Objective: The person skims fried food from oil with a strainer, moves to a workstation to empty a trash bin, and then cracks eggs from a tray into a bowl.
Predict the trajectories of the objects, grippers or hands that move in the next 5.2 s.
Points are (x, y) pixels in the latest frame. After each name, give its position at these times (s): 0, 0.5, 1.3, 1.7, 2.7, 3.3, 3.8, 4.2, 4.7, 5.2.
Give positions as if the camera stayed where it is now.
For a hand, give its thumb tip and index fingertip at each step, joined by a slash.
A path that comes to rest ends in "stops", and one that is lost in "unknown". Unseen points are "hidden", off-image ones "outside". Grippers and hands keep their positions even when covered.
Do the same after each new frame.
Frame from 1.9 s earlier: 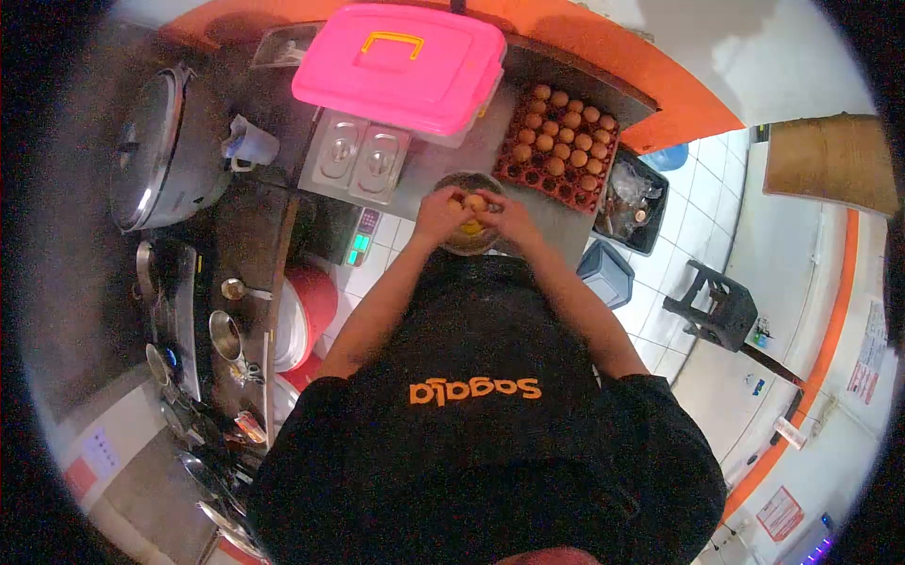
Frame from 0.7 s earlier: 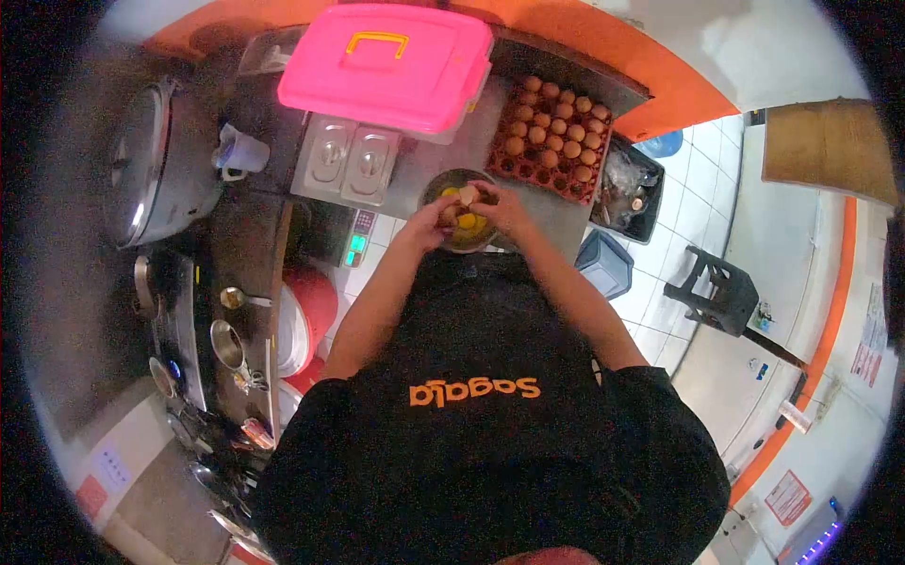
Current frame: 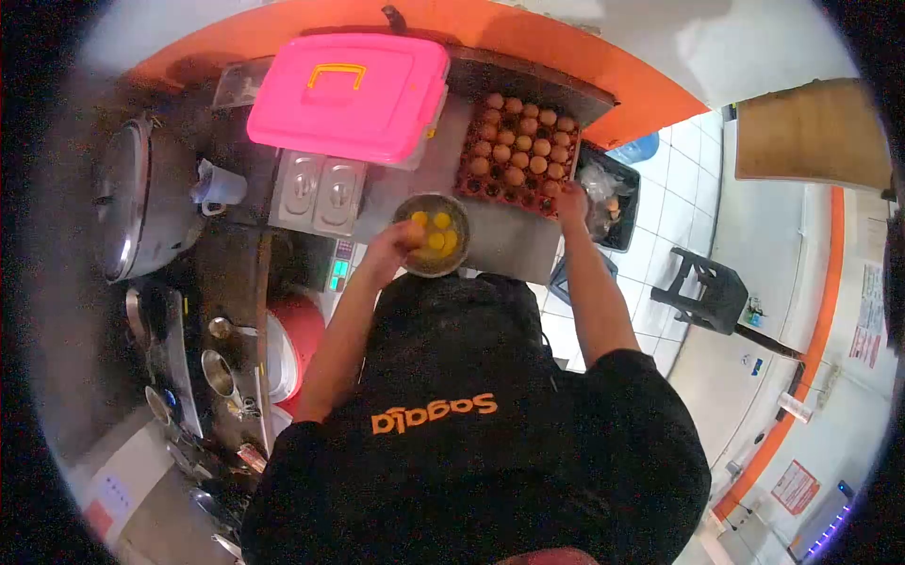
brown egg: (413, 236) (435, 224) (423, 228) (429, 226) (419, 222) (455, 217) hidden hidden hidden hidden
brown egg: (552, 188) (508, 193) (452, 223) hidden hidden hidden hidden hidden (502, 180) (466, 190)
brown egg: (479, 165) (479, 165) (479, 165) (479, 165) (479, 165) (479, 165) (479, 165) (479, 169) (483, 186) (449, 200)
left hand: (405, 229)/(414, 223) (436, 236)/(436, 214) (428, 226)/(431, 217) (431, 236)/(429, 215) (415, 227)/(413, 212) (443, 219)/(444, 214) (485, 176)/(483, 153) (480, 174)/(479, 151) (492, 198)/(477, 171) (457, 214)/(442, 192)
right hand: (556, 189)/(568, 185) (514, 195)/(523, 188) (469, 219)/(459, 215) (438, 237)/(441, 220) (439, 235)/(439, 213) (457, 222)/(455, 215) (622, 246)/(614, 248) (587, 241)/(582, 238) (508, 189)/(522, 166) (465, 205)/(476, 178)

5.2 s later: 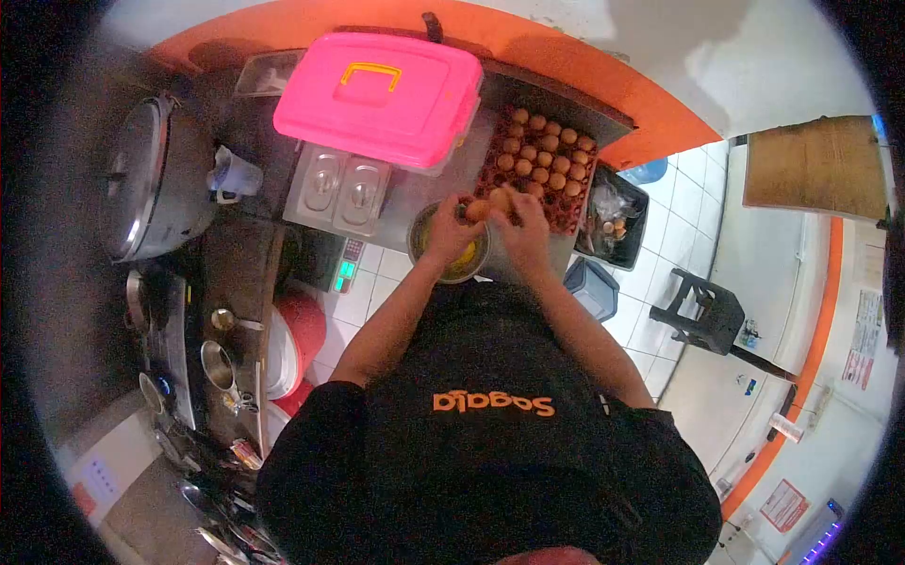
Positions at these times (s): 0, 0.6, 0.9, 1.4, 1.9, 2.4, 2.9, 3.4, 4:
brown egg: (499, 201) hidden hidden hidden (503, 251) (552, 237) (600, 223) (543, 204) (451, 234)
brown egg: (478, 209) (455, 227) (453, 233) (453, 240) (491, 224) hidden hidden hidden hidden
brown egg: (535, 190) (535, 190) (535, 190) (535, 190) (535, 190) (537, 193) (546, 192) (511, 208) hidden
left hand: (484, 223)/(471, 201) (455, 241)/(448, 218) (453, 243)/(446, 226) (444, 247)/(442, 231) (481, 230)/(482, 218) (535, 201)/(539, 176) (548, 202)/(542, 180) (514, 219)/(505, 201) (452, 246)/(448, 226)
right hand: (497, 215)/(508, 190) (464, 236)/(465, 227) (456, 239)/(464, 231) (469, 249)/(470, 226) (500, 235)/(494, 232) (621, 267)/(616, 270) (604, 221)/(602, 220) (550, 205)/(546, 196) (460, 226)/(454, 231)

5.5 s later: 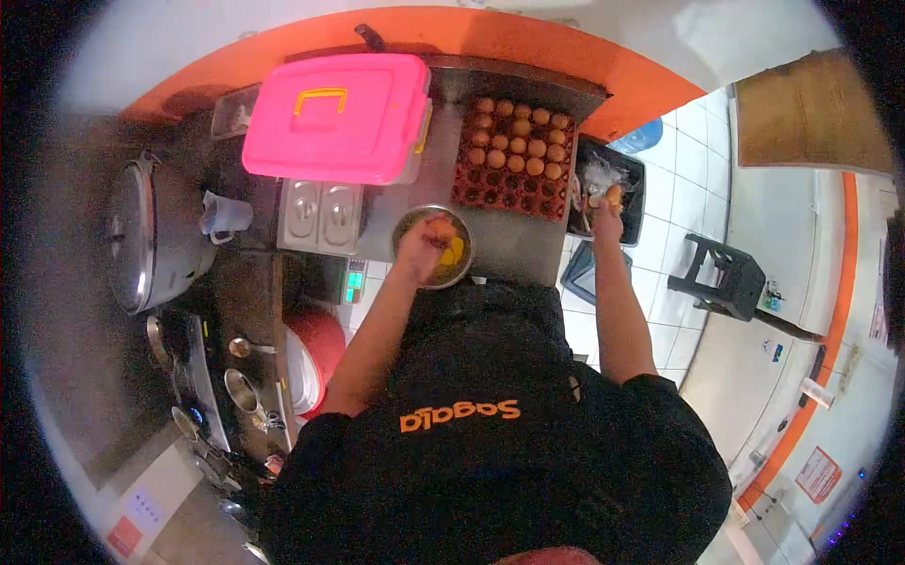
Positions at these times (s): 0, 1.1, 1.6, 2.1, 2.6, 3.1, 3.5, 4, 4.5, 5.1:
brown egg: (441, 229) (452, 217) (432, 229) (423, 237) (424, 241) (437, 226) (554, 203) hidden hidden hidden
brown egg: (553, 171) (469, 209) (468, 222) (448, 233) (485, 232) (523, 231) (553, 231) (542, 208) (528, 180) (450, 210)
brown egg: (477, 157) (477, 157) (477, 157) (477, 157) (477, 157) (477, 157) (477, 157) (476, 152) (485, 180) (428, 227)
left hand: (435, 224)/(442, 215) (463, 230)/(449, 206) (438, 244)/(430, 218) (426, 250)/(418, 229) (425, 247)/(420, 233) (433, 235)/(432, 218) (503, 203)/(499, 181) (477, 163)/(479, 142) (491, 193)/(479, 171) (434, 239)/(419, 222)
right hand: (597, 197)/(593, 197) (473, 221)/(485, 196) (459, 227)/(463, 209) (435, 242)/(437, 224) (436, 246)/(442, 225) (452, 235)/(451, 220) (561, 215)/(549, 211) (612, 255)/(610, 255) (526, 191)/(537, 170) (448, 219)/(452, 200)

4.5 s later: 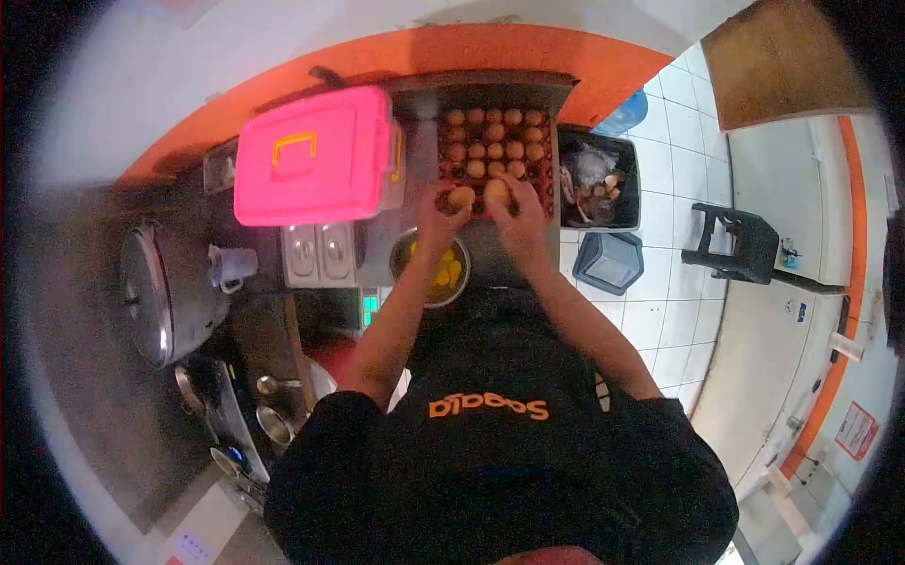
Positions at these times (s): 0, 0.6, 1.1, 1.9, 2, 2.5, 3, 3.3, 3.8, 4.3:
brown egg: (496, 192) (429, 234) (435, 263) (512, 244) (521, 242) (566, 231) (541, 211) (521, 196) (423, 242) (434, 259)
brown egg: (461, 196) (412, 253) (412, 266) (421, 255) (426, 252) (570, 194) hidden hidden hidden hidden
brown egg: (475, 168) (475, 168) (475, 168) (475, 168) (475, 168) (475, 168) (474, 171) (474, 191) (419, 250) (409, 264)
left hand: (468, 209)/(453, 188) (421, 264)/(404, 249) (412, 280)/(401, 265) (413, 267)/(405, 250) (420, 261)/(413, 245) (477, 198)/(471, 178) (479, 181)/(470, 157) (480, 201)/(460, 185) (431, 257)/(409, 244) (412, 281)/(395, 262)
right hand: (497, 203)/(505, 179) (426, 244)/(429, 224) (418, 273)/(421, 254) (437, 265)/(433, 240) (439, 260)/(437, 238) (574, 213)/(565, 210) (601, 234)/(599, 232) (518, 206)/(526, 186) (425, 253)/(427, 225) (416, 272)/(419, 252)

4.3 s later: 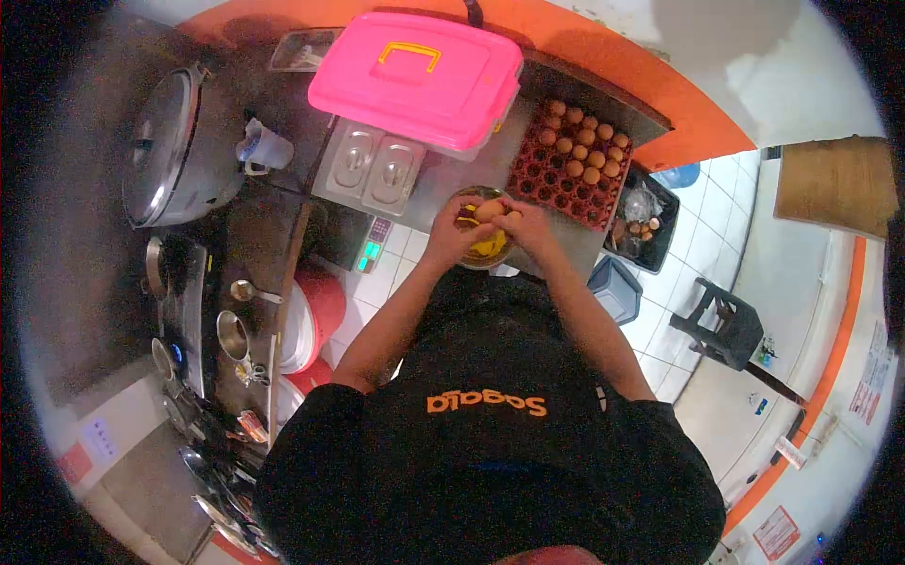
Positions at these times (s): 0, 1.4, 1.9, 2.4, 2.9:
brown egg: (513, 216) (562, 231) (576, 213) (593, 191) (547, 199)
brown egg: (489, 210) (555, 202) hidden hidden hidden
brown egg: (574, 168) (574, 168) (574, 167) (570, 195) (508, 208)
left hand: (490, 227)/(478, 203) (542, 210)/(542, 193) (572, 177)/(577, 156) (575, 208)/(569, 182) (511, 222)/(502, 198)
right hand: (494, 221)/(498, 205) (571, 215)/(562, 207) (648, 267)/(642, 267) (594, 199)/(607, 182) (543, 203)/(545, 190)

